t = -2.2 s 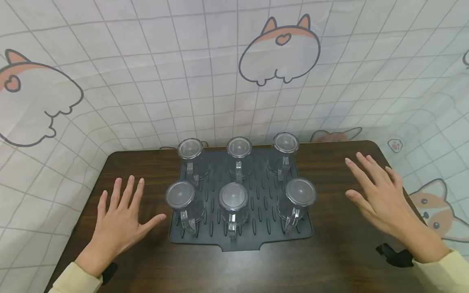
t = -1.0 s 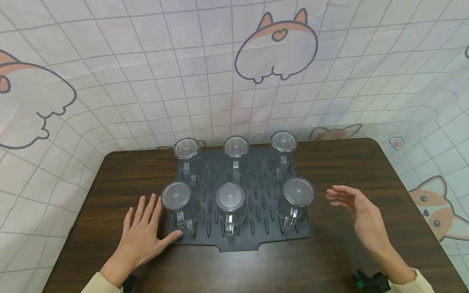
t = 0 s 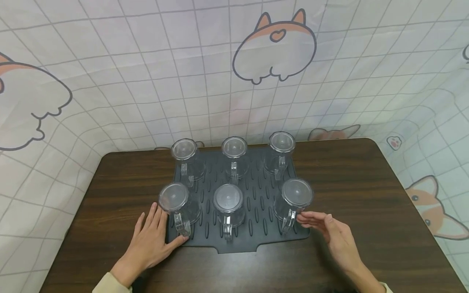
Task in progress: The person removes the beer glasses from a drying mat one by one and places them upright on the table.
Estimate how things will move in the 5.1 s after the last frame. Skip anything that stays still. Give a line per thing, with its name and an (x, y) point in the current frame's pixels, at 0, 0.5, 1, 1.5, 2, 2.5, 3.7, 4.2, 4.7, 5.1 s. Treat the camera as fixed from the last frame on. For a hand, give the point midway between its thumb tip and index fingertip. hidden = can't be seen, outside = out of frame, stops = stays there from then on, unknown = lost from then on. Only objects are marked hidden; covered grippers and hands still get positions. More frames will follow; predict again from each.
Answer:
clear beer mug with handle: (292, 203) (292, 203) (292, 203) (292, 203) (294, 202) (295, 202) (309, 190) (321, 181) (328, 171) (332, 164)
right hand: (311, 213) (299, 218) (288, 224) (282, 225) (282, 226) (286, 227) (300, 216) (308, 210) (317, 200) (322, 193)

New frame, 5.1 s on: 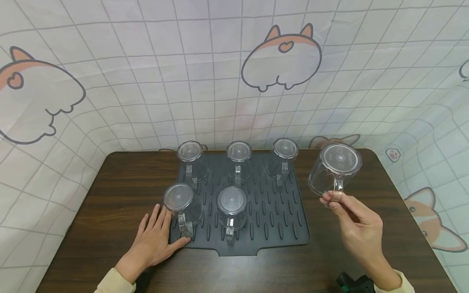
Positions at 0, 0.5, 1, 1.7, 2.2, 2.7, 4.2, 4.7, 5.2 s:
clear beer mug with handle: (334, 171) (338, 163) (338, 158) (335, 153) (332, 148) (326, 150) (305, 157) (297, 161) (286, 171)
left hand: (182, 218) (180, 217) (168, 208) (153, 189) (165, 183) (182, 178) (225, 175) (237, 177) (244, 178)
right hand: (324, 198) (328, 192) (331, 187) (333, 178) (334, 176) (330, 180) (304, 188) (297, 192) (285, 201)

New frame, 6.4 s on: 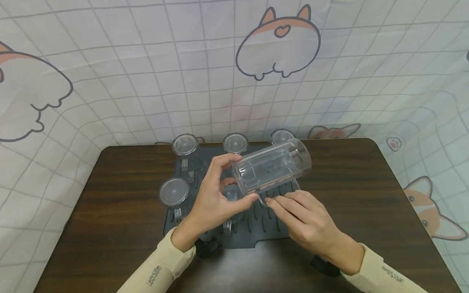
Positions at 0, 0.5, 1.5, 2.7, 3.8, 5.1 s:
right hand: (271, 200) (271, 198) (315, 166) (302, 175) (301, 183) (304, 187)

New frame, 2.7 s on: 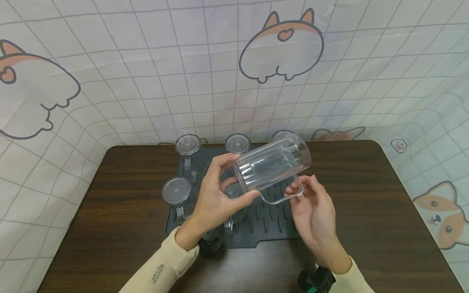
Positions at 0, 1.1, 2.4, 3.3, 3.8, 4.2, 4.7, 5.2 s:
clear beer mug with handle: (273, 164) (277, 167) (280, 165) (294, 160) (302, 158) (316, 154) (333, 150) (341, 146)
left hand: (247, 175) (252, 177) (246, 173) (217, 174) (194, 175) (178, 185) (166, 197) (168, 204)
right hand: (303, 177) (302, 184) (306, 189) (320, 182) (328, 180) (339, 178) (349, 175) (352, 170)

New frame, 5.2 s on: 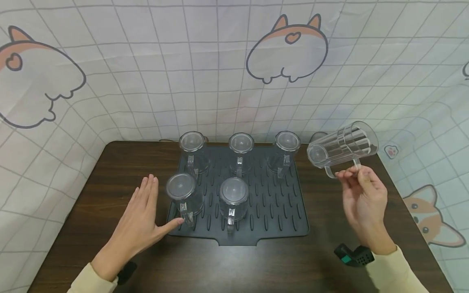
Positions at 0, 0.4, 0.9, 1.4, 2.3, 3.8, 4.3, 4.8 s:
clear beer mug with handle: (342, 146) (345, 146) (339, 148) (332, 150) (320, 150) (314, 149) stops
left hand: (172, 197) (174, 203) (178, 209) (180, 211) unknown
right hand: (352, 169) (352, 165) (345, 163) (338, 162) (324, 160) (316, 157) (319, 157) (335, 157)

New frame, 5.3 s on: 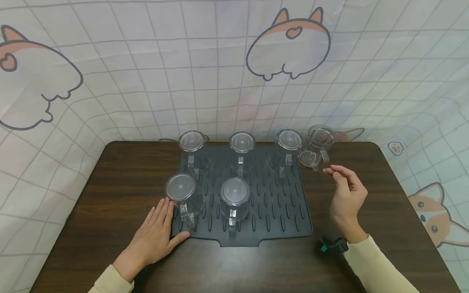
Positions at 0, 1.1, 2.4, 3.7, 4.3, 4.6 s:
right hand: (329, 167) (278, 196) (246, 218) (234, 225) (228, 227) (228, 226)

